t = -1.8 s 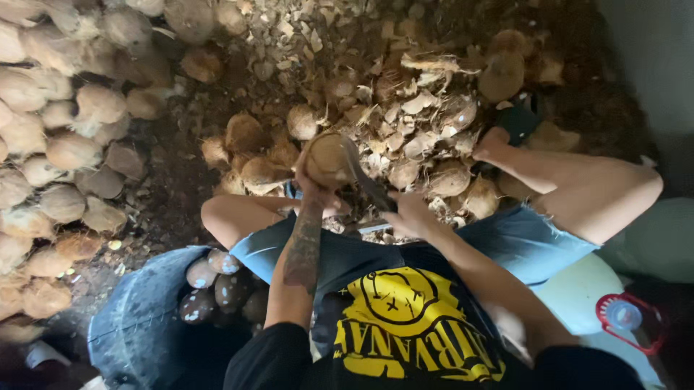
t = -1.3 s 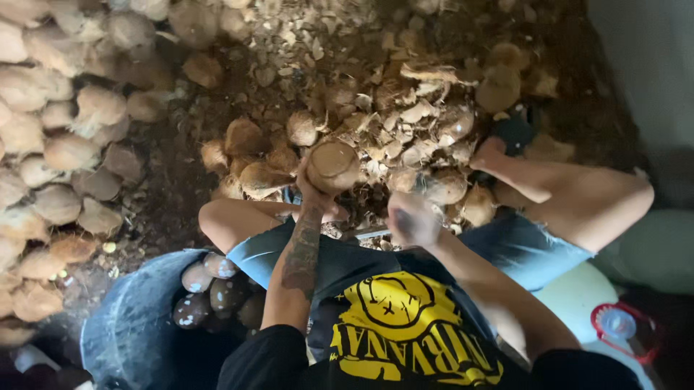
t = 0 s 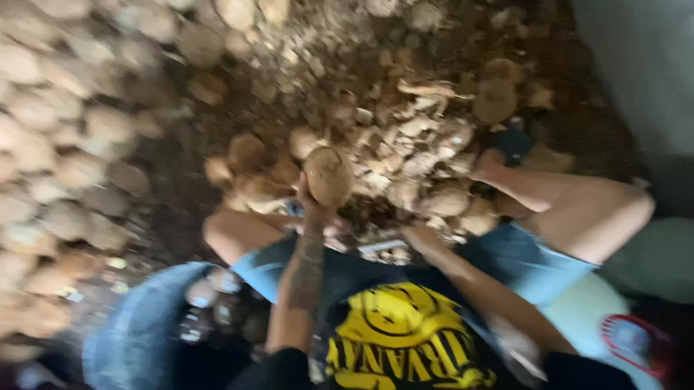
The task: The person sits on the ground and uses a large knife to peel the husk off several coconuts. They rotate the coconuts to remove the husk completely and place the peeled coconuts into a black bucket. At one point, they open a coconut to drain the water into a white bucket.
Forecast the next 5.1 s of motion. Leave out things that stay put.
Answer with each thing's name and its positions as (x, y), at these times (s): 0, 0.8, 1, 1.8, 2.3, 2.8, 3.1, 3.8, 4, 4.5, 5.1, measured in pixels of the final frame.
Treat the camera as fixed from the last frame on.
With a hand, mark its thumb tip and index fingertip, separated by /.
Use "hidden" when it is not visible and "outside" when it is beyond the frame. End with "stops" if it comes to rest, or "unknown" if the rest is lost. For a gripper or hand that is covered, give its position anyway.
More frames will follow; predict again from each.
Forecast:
brown coconut with chipped shell: (327, 175) (340, 181) (333, 186) (334, 185) (333, 185) (333, 186) (336, 180) (333, 184) (333, 183) (337, 190) (334, 200)
large curved knife with black handle: hidden (415, 207) (453, 268) (399, 197) (387, 202) (374, 208) (380, 217) (402, 173) (403, 223) (406, 251) (375, 222)
right hand: (383, 238)/(398, 239) (405, 223)/(413, 233) (391, 238)/(390, 239) (404, 232)/(406, 243) (388, 241)/(410, 257) (380, 242)/(391, 250) (382, 263)/(401, 286) (391, 242)/(398, 245) (381, 241)/(395, 248) (398, 252)/(394, 248) (404, 264)/(402, 255)

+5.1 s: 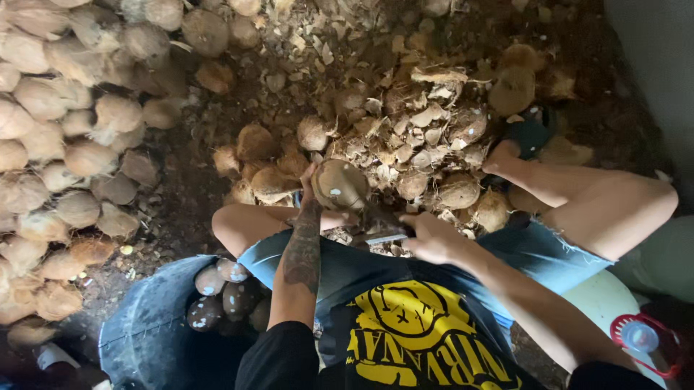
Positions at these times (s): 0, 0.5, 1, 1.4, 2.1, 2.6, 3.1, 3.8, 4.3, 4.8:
brown coconut with chipped shell: (340, 186) (340, 190) (342, 188) (350, 171) (349, 169) (349, 165) (345, 167) (349, 173) (346, 165) (341, 176)
large curved knife with black handle: (382, 211) (381, 204) (404, 198) (454, 250) (385, 194) (400, 199) (396, 175) (453, 236) (441, 217) (436, 194)
left hand: (306, 158)/(334, 151) (305, 176)/(312, 161) (305, 163)/(319, 157) (332, 160)/(341, 162) (333, 162)/(340, 161) (325, 164)/(340, 147) (317, 172)/(337, 170) (325, 162)/(343, 164) (318, 157)/(336, 154) (313, 167)/(335, 161)
right hand: (410, 255)/(408, 245) (404, 255)/(407, 251) (408, 236)/(421, 247) (397, 239)/(401, 237) (382, 235)/(398, 231) (393, 273)/(400, 270) (403, 230)/(420, 239) (400, 223)/(410, 220) (406, 228)/(406, 231) (404, 224)/(411, 226)

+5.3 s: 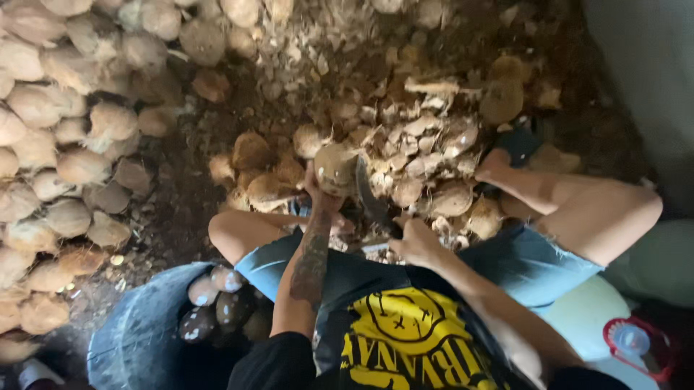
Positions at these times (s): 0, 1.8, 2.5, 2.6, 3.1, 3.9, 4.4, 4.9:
brown coconut with chipped shell: (338, 170) (350, 184) (344, 175) (343, 174) (228, 226) outside outside outside
large curved knife with black handle: (371, 202) (393, 170) (377, 209) (404, 199) (315, 185) outside outside outside
left hand: (310, 160)/(333, 149) (327, 164)/(343, 163) (316, 168)/(335, 162) (316, 169)/(334, 162) (190, 253)/(207, 218) outside outside outside
right hand: (382, 249)/(398, 250) (399, 224)/(410, 228) (404, 237)/(409, 233) (412, 228)/(421, 234) (347, 235)/(357, 243) outside outside outside/(313, 377)

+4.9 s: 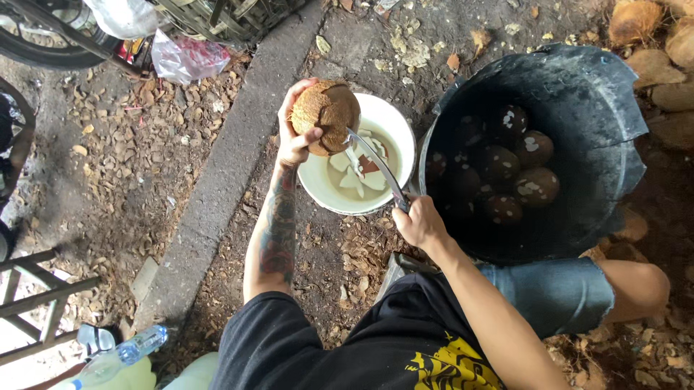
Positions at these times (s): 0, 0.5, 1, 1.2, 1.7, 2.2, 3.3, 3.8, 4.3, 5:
brown coconut with chipped shell: (325, 117) (320, 104) (322, 98) (323, 94) (320, 88) (319, 88) (327, 82) (333, 79) (334, 86) (342, 95)
large curved knife with black handle: (384, 171) (384, 164) (391, 164) (392, 162) (392, 162) (393, 163) (398, 161) (400, 161) (401, 164) (436, 186)
left hand: (325, 135)/(315, 77) (315, 128)/(305, 72) (318, 129)/(309, 68) (320, 129)/(312, 65) (317, 130)/(308, 56) (318, 136)/(307, 55) (330, 138)/(322, 52) (338, 135)/(331, 49) (342, 141)/(335, 56) (356, 122)/(376, 98)
right hand: (396, 215)/(405, 227) (403, 206)/(411, 217) (409, 205)/(417, 213) (410, 205)/(418, 213) (411, 204)/(417, 212) (411, 204)/(418, 212) (415, 203)/(422, 210) (417, 203)/(428, 211) (417, 205)/(424, 212) (426, 228)/(432, 254)

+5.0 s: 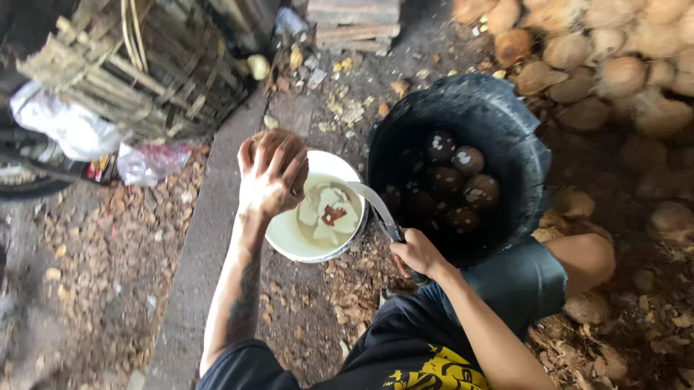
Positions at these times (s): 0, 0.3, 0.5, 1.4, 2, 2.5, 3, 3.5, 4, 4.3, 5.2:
brown coconut with chipped shell: (278, 163) (321, 127) (412, 105) outside (585, 380) (570, 356) (572, 356) (559, 349) (559, 348) (562, 346) (563, 357)
large curved knife with black handle: (384, 217) (442, 199) (520, 215) outside outside outside outside outside outside outside outside
left hand: (297, 181)/(306, 158) (341, 129)/(314, 96) (419, 94)/(401, 71) (656, 362)/(646, 384) (596, 365)/(584, 367) (602, 345)/(576, 344) (614, 345)/(578, 345) (595, 334)/(570, 339) (604, 328)/(584, 345) (593, 323)/(584, 341) (588, 343)/(572, 354)
right hand: (387, 257)/(399, 279) (425, 244)/(427, 257) (481, 251)/(477, 270) outside outside outside outside outside outside outside outside

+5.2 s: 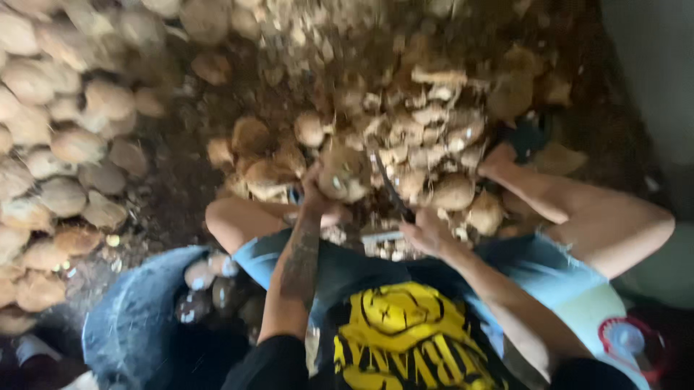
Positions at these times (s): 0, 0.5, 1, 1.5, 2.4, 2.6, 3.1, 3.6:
brown coconut with chipped shell: (344, 173) (333, 171) (333, 168) (334, 169) (336, 172) (329, 172) stops
large curved knife with black handle: (388, 186) (402, 197) hidden hidden (437, 241) (415, 229) (372, 205) (367, 203)
left hand: (322, 161)/(340, 162) (299, 162)/(324, 153) (303, 155)/(322, 151) (312, 155)/(328, 153) (310, 156)/(329, 164) (299, 149)/(323, 147) (305, 151)/(320, 154) (298, 157)/(320, 153)
right hand: (394, 231)/(414, 242) (395, 227)/(400, 241) (393, 232)/(402, 216) (384, 233)/(401, 245) (393, 231)/(401, 239) (389, 242)/(399, 250) (377, 250)/(387, 252) (379, 238)/(387, 239)

